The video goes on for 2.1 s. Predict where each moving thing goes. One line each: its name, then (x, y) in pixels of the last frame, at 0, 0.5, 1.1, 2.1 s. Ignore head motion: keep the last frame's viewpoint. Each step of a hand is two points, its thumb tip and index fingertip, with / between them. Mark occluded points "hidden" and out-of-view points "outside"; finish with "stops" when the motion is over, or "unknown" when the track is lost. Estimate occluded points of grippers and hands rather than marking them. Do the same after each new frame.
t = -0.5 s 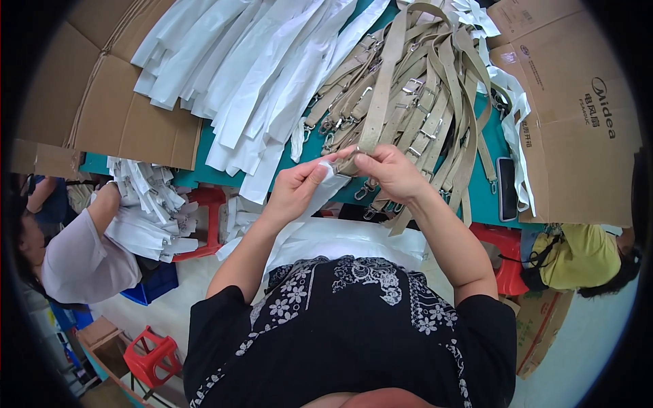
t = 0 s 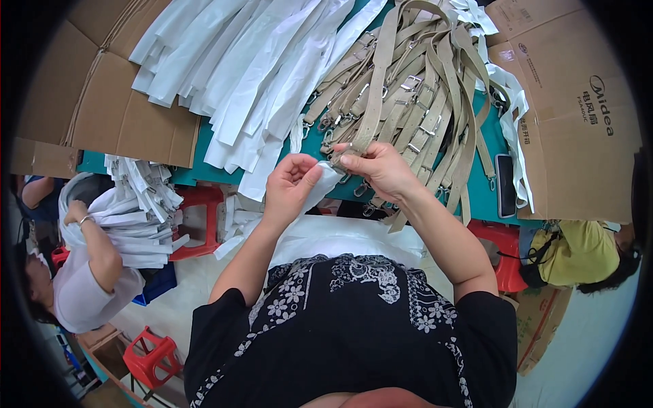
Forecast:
beige strap with metal clasps: (375, 97) (369, 93) (353, 90) (317, 120)
long white sleeve bag: (318, 190) (315, 196) (301, 191) (254, 200)
left hand: (317, 168)/(319, 162) (319, 174)/(318, 174) (303, 166)/(301, 166) (256, 177)/(252, 175)
right hand: (343, 158)/(335, 153) (346, 160)/(349, 157) (338, 121)/(338, 123) (278, 184)/(268, 165)

